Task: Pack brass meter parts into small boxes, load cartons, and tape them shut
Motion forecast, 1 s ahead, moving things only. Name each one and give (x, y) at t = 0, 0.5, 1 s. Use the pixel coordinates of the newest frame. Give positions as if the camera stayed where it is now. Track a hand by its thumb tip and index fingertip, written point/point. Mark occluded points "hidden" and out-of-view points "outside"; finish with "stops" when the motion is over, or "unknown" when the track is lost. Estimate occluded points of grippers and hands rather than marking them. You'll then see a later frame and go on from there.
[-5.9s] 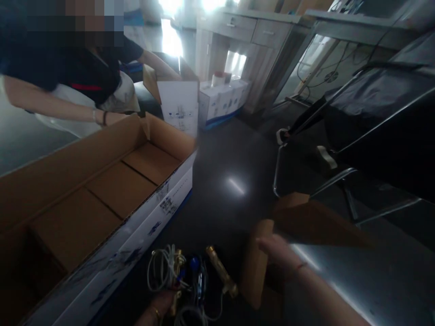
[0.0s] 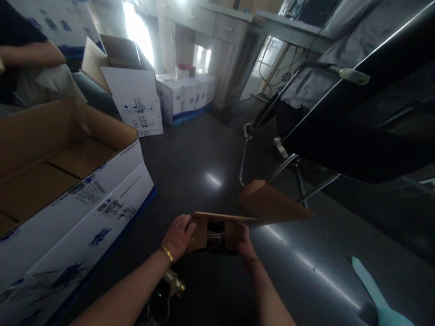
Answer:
left hand: (190, 239)/(195, 227) (186, 227)/(195, 217) (179, 244)/(199, 238)
right hand: (232, 237)/(237, 223) (234, 230)/(234, 217) (244, 241)/(227, 229)

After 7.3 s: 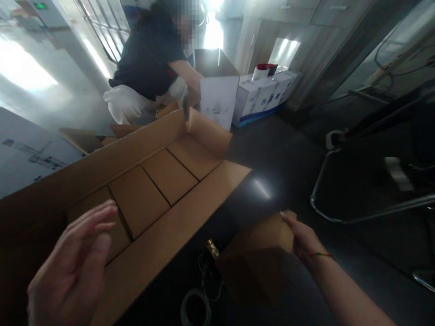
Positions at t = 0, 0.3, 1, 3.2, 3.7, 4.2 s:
small brown cardboard box: (257, 258) (270, 240) (275, 242) (233, 257) (235, 248) (227, 250)
brass meter with coiled cable: (211, 259) (211, 259) (216, 261) (244, 281) (240, 268) (237, 257)
right hand: (279, 214)/(282, 222) (290, 209)/(293, 213) (225, 271)/(225, 260) (267, 271)/(263, 255) (265, 274)/(261, 254) (255, 270)/(257, 253)

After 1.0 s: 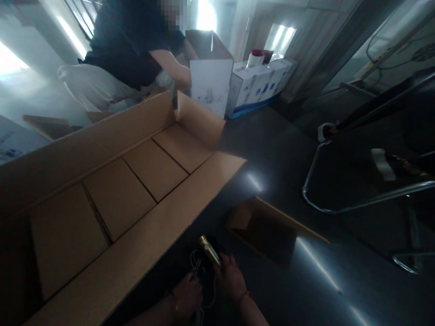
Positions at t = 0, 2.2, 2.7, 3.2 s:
small brown cardboard box: (268, 234) (225, 251) (227, 243) (219, 245)
brass meter with coiled cable: (208, 256) (237, 276) (233, 263) (230, 251)
left hand: (197, 305)/(197, 301) (215, 261)/(226, 257) unknown
right hand: (217, 265)/(218, 254) (260, 264)/(256, 247) (258, 267)/(254, 247) (248, 264)/(250, 246)

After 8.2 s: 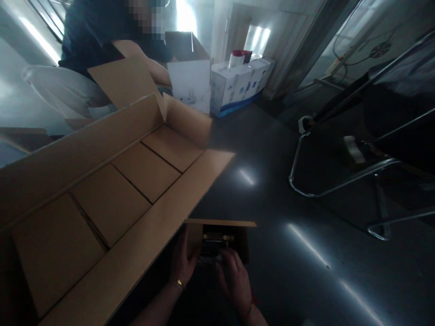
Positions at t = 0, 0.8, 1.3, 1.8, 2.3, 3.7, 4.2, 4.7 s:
small brown cardboard box: (217, 242) (218, 243) (210, 247) (211, 243) (213, 244) (213, 240) stops
left hand: (195, 246)/(185, 228) (194, 238)/(194, 219) (184, 252)/(198, 240) (198, 264)/(207, 234) (201, 265)/(206, 236) (197, 263)/(206, 234) (199, 265)/(206, 234) (198, 261)/(204, 232)
right hand: (220, 267)/(219, 255) (253, 235)/(242, 230) (232, 252)/(227, 226) (232, 267)/(219, 231) (229, 262)/(218, 238) (231, 261)/(225, 236) (230, 263)/(226, 239) (230, 259)/(228, 239)

